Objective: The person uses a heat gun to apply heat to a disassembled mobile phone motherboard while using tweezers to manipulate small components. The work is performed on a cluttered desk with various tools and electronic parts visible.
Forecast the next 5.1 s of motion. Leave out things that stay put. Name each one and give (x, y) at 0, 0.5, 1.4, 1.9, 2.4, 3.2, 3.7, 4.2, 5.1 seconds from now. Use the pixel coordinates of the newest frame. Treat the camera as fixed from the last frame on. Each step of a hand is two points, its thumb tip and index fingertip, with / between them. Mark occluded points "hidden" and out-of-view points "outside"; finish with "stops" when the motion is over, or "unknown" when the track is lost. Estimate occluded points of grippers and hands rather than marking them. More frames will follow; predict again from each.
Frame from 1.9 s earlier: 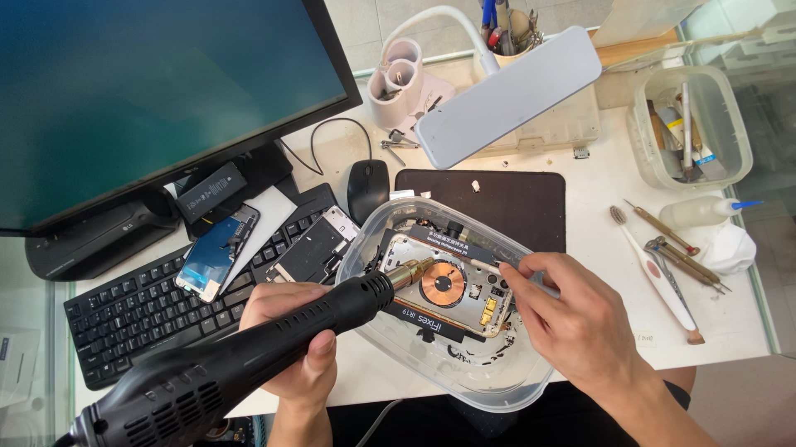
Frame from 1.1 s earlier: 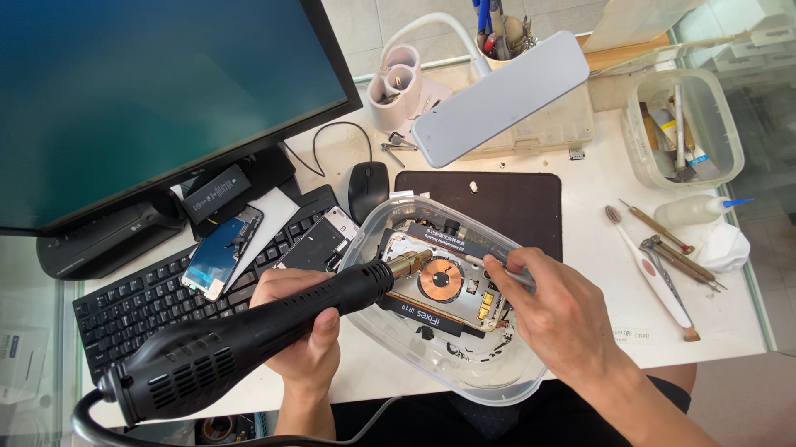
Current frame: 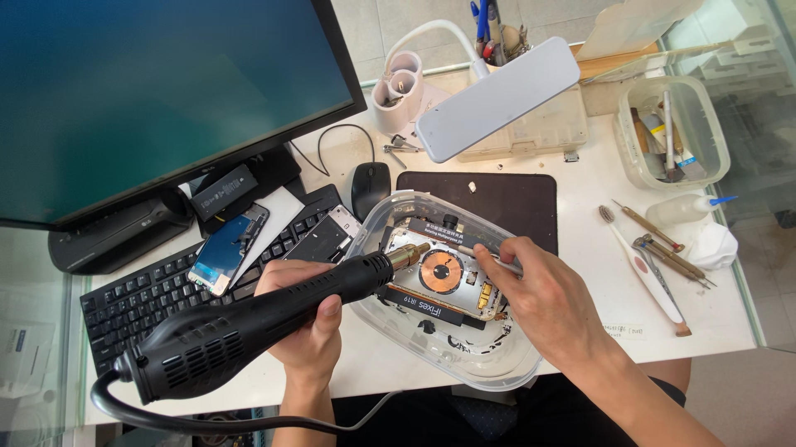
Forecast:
black heat gun: (264, 319) (261, 320) (261, 322) (262, 319) (261, 319) (255, 319) (253, 319) (252, 318) (248, 324)
slim silver scalpel: (490, 258) (491, 260) (489, 263) (485, 255) (490, 258) (502, 264) (498, 260) (506, 262) (637, 277)
left hand: (343, 294)/(321, 274) (343, 294)/(323, 276) (341, 295)/(319, 275) (342, 292)/(320, 273) (339, 295)/(319, 275) (331, 292)/(313, 275) (332, 294)/(312, 274) (331, 291)/(311, 272) (298, 315)/(285, 295)
right hand: (513, 277)/(478, 247) (498, 273)/(479, 247) (495, 275)/(476, 254) (507, 268)/(473, 248) (488, 266)/(488, 218) (507, 272)/(509, 256) (498, 264)/(498, 255) (510, 269)/(511, 255) (636, 281)/(647, 275)

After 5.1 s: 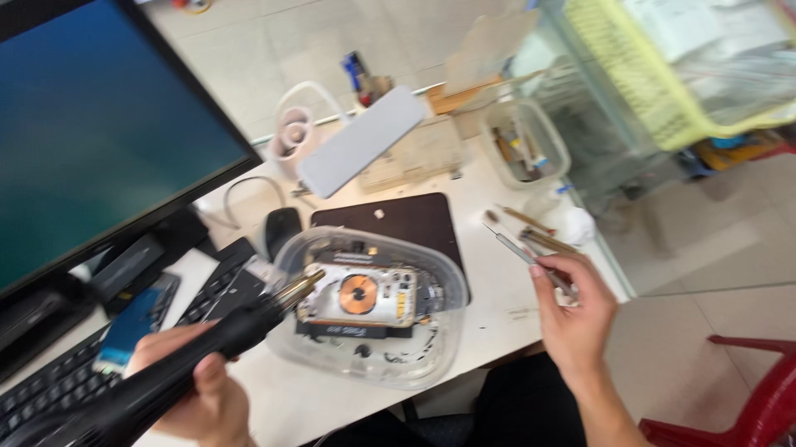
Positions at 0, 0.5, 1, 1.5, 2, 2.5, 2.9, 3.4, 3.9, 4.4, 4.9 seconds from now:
black heat gun: (168, 379) (207, 348) (185, 366) (178, 377) (179, 389) (184, 378) (182, 379) (179, 381) (180, 384) (181, 383) (186, 379)
slim silver scalpel: (532, 262) (499, 236) stops
thick silver craft knife: (522, 143) (522, 143) (525, 177) (528, 217) (440, 277) (427, 272) (423, 272) (423, 271) (426, 271) (424, 271) (418, 267)
left hand: (218, 358)/(210, 342) (212, 343)/(201, 335) (225, 343)/(208, 339) (236, 353)/(217, 337) (246, 355)/(231, 333) (256, 346)/(234, 325) (258, 344)/(235, 324) (257, 346)/(236, 327) (260, 347)/(238, 325) stops
right hand: (536, 266)/(543, 259) (518, 185)/(522, 181) (527, 114)/(533, 110) (543, 231)/(551, 224) (445, 287)/(440, 269) (439, 284)/(432, 270) (435, 286)/(429, 271) (436, 286)/(430, 271) (440, 287)/(433, 271) (439, 287)/(429, 269) (443, 280)/(422, 265)

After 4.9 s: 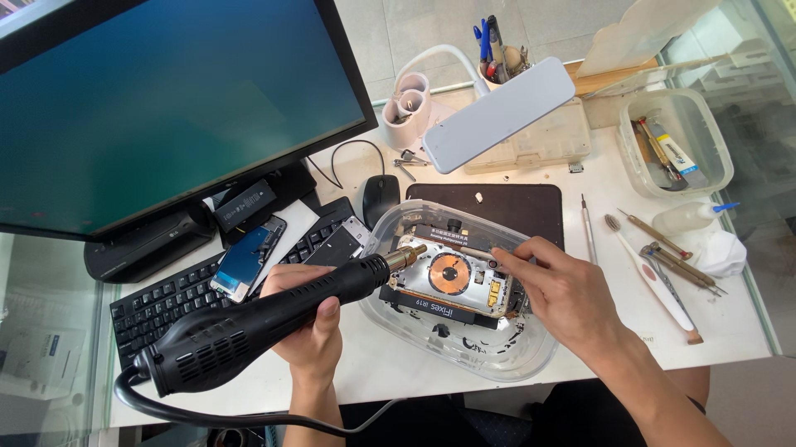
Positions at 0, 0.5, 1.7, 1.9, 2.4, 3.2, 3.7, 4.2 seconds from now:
thick silver craft knife: (490, 256) (489, 254) (477, 249) stops
right hand: (514, 273)/(495, 254) (515, 267)/(494, 250) (504, 257)/(483, 245) (503, 258)/(481, 244) (503, 263)/(476, 242) stops

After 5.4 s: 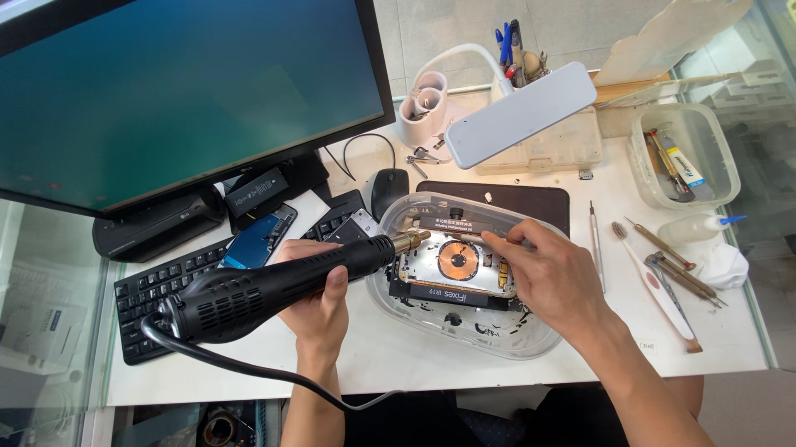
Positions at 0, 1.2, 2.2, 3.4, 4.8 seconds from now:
left hand: (348, 264)/(336, 255) (344, 265)/(332, 254) (332, 264)/(323, 255) stops
right hand: (511, 259)/(486, 236) (505, 253)/(477, 228) (498, 252)/(492, 238) (505, 250)/(490, 235) (493, 248)/(488, 235)

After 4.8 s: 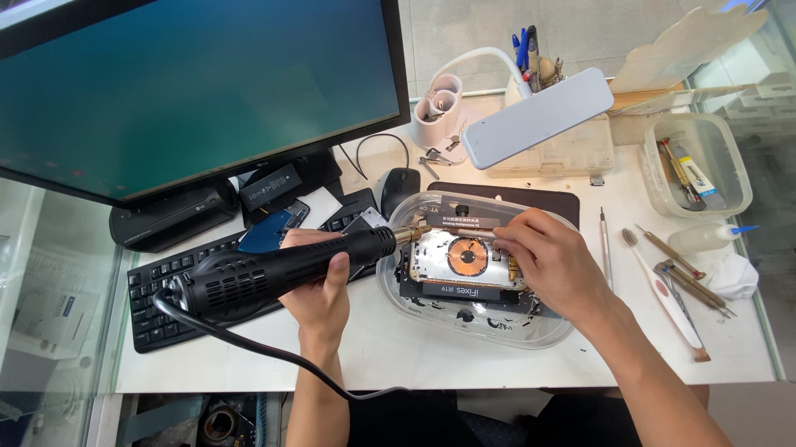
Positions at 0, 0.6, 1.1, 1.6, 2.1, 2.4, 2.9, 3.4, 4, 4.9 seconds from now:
right hand: (503, 247)/(499, 234) (505, 245)/(504, 234) (507, 245)/(502, 234) (501, 246)/(492, 232) (517, 250)/(492, 227) (506, 245)/(491, 228) (504, 242)/(487, 228) (507, 244)/(487, 227) (504, 243)/(492, 227) (503, 240)/(485, 225)

